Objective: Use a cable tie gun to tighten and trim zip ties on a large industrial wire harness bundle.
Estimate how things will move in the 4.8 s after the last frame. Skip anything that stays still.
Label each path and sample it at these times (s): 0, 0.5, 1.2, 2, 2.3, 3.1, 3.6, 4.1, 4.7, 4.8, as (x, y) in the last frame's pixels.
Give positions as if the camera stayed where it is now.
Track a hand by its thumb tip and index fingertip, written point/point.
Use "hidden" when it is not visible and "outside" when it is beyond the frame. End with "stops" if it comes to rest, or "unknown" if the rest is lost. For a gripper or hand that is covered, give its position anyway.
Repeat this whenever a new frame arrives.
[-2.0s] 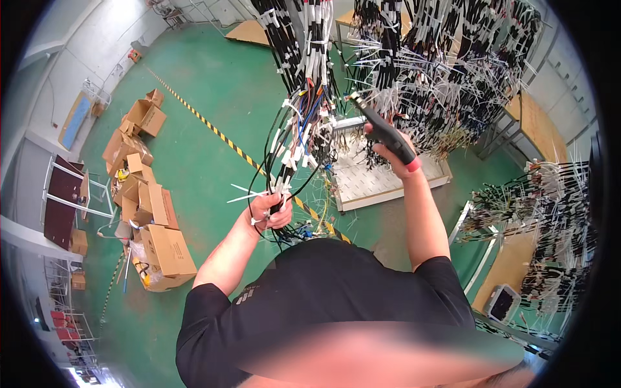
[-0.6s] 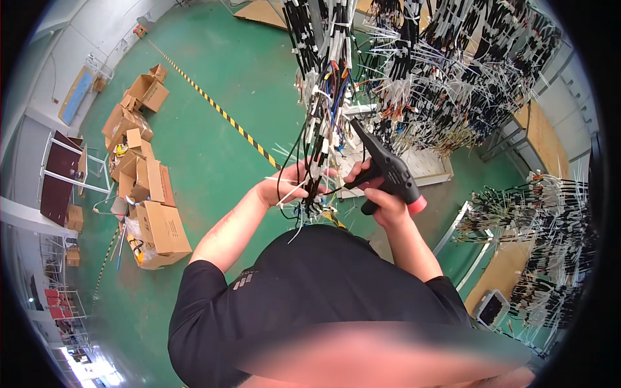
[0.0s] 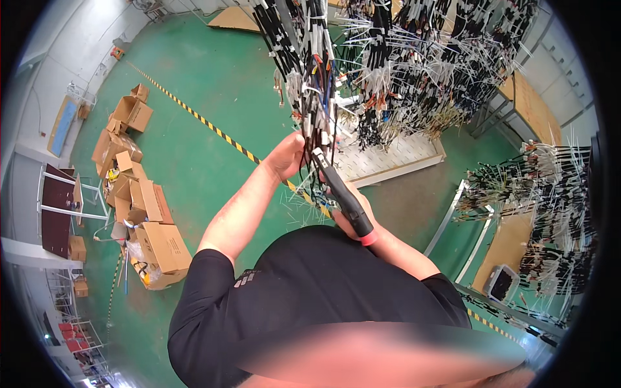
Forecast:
black cable tie gun with red cap: (344, 199) (347, 212) (377, 114) (367, 134) (393, 120) (364, 125) (366, 127) (382, 123) (385, 128) (380, 130)
left hand: (308, 139)/(333, 131) (319, 145)/(329, 135) (301, 165)/(328, 150) (303, 166)/(326, 149) (297, 167)/(320, 159) (295, 173)/(322, 150) (298, 169)/(319, 162) (317, 172)/(318, 172) (318, 166)/(316, 165) (316, 167)/(316, 165)
right hand: (338, 211)/(328, 185) (341, 218)/(332, 201) (369, 131)/(355, 113) (359, 151)/(345, 131) (376, 133)/(369, 109) (358, 129)/(347, 111) (352, 139)/(342, 119) (378, 143)/(355, 126) (366, 147)/(364, 134) (368, 142)/(369, 133)

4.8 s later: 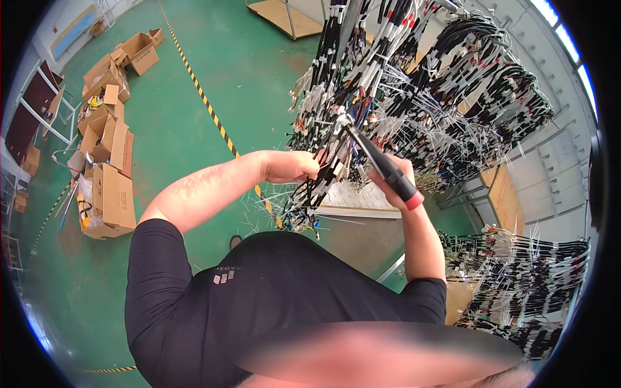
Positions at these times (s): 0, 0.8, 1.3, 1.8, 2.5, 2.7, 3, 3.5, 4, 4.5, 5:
black cable tie gun with red cap: (384, 167) (401, 163) (373, 121) (413, 136) (391, 142) (390, 140) (384, 123) (372, 145) (369, 150) (375, 183) (331, 183)
wire harness bundle with white zip ties: (350, 118) (348, 113) (346, 110) (338, 104) (343, 105) (344, 103) (342, 97) (340, 95) (342, 97) (331, 105) (329, 113)
left hand: (315, 177)/(316, 175) (325, 140)/(335, 153) (331, 148)/(336, 146) (314, 127)/(323, 150) (326, 144)/(318, 146) (321, 145)/(311, 139) (307, 143)/(306, 135) (315, 141)/(305, 133) (315, 144)/(306, 134) (310, 141)/(312, 144) (301, 180)/(316, 153)
right hand: (370, 173)/(374, 167) (377, 176)/(377, 151) (363, 149)/(352, 117) (397, 157)/(390, 122) (379, 167)/(367, 133) (384, 163)/(369, 134) (385, 152)/(366, 125) (363, 151)/(371, 145) (355, 164)/(359, 144) (349, 187)/(357, 166) (306, 192)/(314, 165)

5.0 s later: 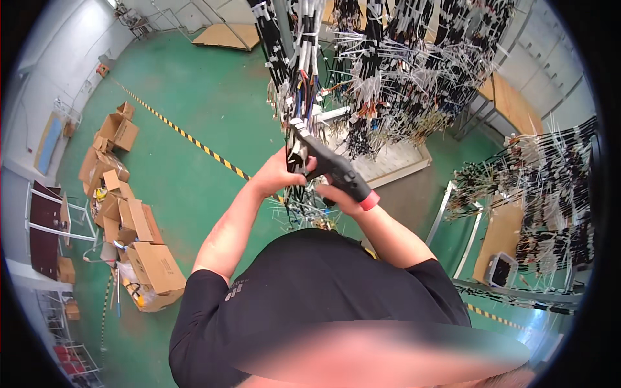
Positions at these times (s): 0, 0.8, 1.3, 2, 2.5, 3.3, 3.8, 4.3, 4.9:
black cable tie gun with red cap: (336, 170) (357, 140) (350, 133) (365, 133) (350, 139) (338, 158) (337, 146) (341, 146) (327, 154)
wire harness bundle with white zip ties: (303, 107) (294, 107) (296, 110) (303, 110) (284, 114) (279, 95) (279, 100) stops
left hand: (308, 180)/(311, 148) (284, 152)/(281, 141) (292, 167)/(301, 143) (289, 151)/(297, 147) (295, 163)/(281, 147) (226, 142)/(260, 129) (235, 142)/(268, 130) (242, 144)/(271, 134) (248, 147)/(275, 140)
right hand: (317, 189)/(312, 162) (340, 158)/(336, 136) (334, 161)/(321, 134) (349, 160)/(337, 135) (336, 171)/(320, 138) (322, 178)/(311, 153) (321, 171)/(308, 147) (326, 171)/(313, 152) (312, 163)/(303, 143)

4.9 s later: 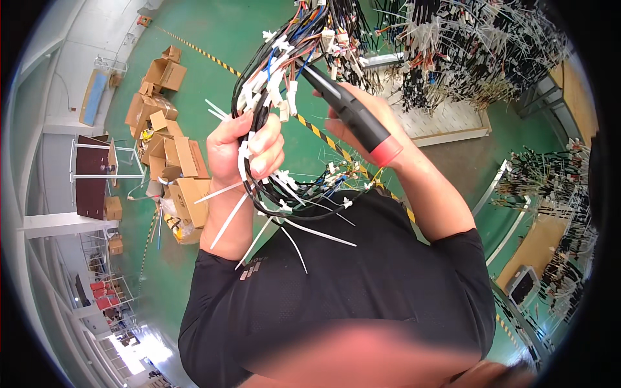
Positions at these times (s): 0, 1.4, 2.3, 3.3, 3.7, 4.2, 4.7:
black cable tie gun with red cap: (353, 114) (379, 118) (368, 127) (348, 117) (342, 124) (332, 123) (336, 119)
wire harness bundle with white zip ties: (281, 53) (313, 47) (272, 56) (263, 60) stops
left hand: (239, 110)/(274, 101) (307, 117)/(278, 86) (232, 102)/(252, 97) (221, 109)/(250, 97) (227, 112)/(255, 95) (226, 114)/(251, 94) (226, 120)/(250, 97)
right hand: (333, 124)/(323, 98) (362, 134)/(356, 107) (353, 135)/(340, 108) (327, 144)/(311, 107) (316, 140)/(308, 105) (309, 143)/(300, 106) (315, 127)/(304, 104)

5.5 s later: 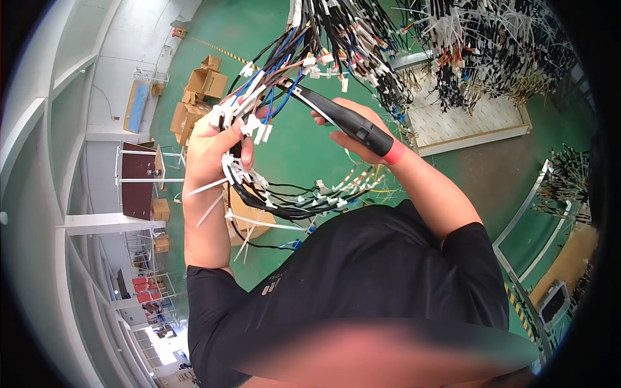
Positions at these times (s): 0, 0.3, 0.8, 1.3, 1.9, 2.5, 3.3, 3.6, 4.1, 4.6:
black cable tie gun with red cap: (351, 124) (349, 135) (352, 134) (388, 135) (384, 100) (390, 111) (395, 131) (390, 138) (411, 126) (371, 176)
wire harness bundle with white zip ties: (272, 70) (274, 73) (277, 70) (275, 70) (271, 75) (277, 74) (288, 74) (290, 71) (287, 65) (298, 66)
left hand: (243, 122)/(251, 97) (255, 124)/(260, 102) (257, 125)/(264, 105) (245, 124)/(254, 96) (225, 125)/(248, 95) (240, 129)/(258, 108) (262, 132)/(277, 115) (267, 127)/(278, 112) (268, 123)/(281, 106) (273, 120)/(284, 93)
right hand: (338, 137)/(320, 117) (342, 140)/(327, 122) (347, 137)/(345, 122) (372, 146)/(366, 124) (360, 119)/(345, 94) (369, 135)/(349, 104) (369, 145)/(366, 133) (374, 144)/(369, 117) (384, 135)/(386, 120) (347, 190)/(343, 162)

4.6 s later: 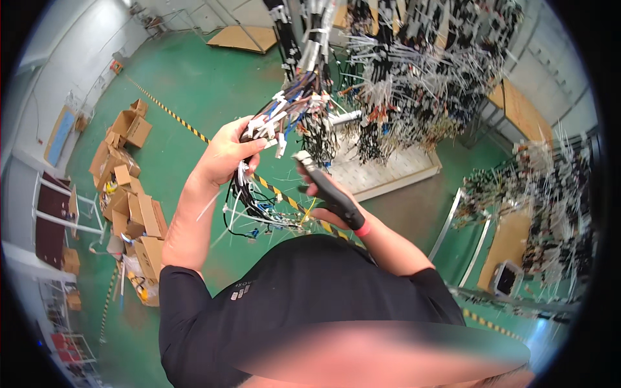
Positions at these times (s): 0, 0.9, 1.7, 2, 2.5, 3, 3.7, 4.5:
black cable tie gun with red cap: (334, 196) (361, 103) (404, 93) (395, 102) (406, 127) (406, 88) (377, 79) (423, 117)
wire harness bundle with white zip ties: (291, 102) (264, 101) (277, 108) (315, 112) (343, 104) (338, 94) (331, 100) (346, 97)
left hand: (264, 142)/(269, 124) (234, 150)/(242, 125) (262, 159)/(265, 147) (308, 158)/(315, 141) (355, 152)/(355, 141) (355, 151)/(349, 137) (303, 121)/(340, 130) (365, 92)/(377, 81)
right hand: (312, 211)/(310, 185) (344, 118)/(341, 97) (399, 118)/(380, 94) (388, 127)/(373, 101) (386, 141)/(383, 116) (381, 97)/(387, 90) (357, 94)/(353, 90) (409, 132)/(402, 121)

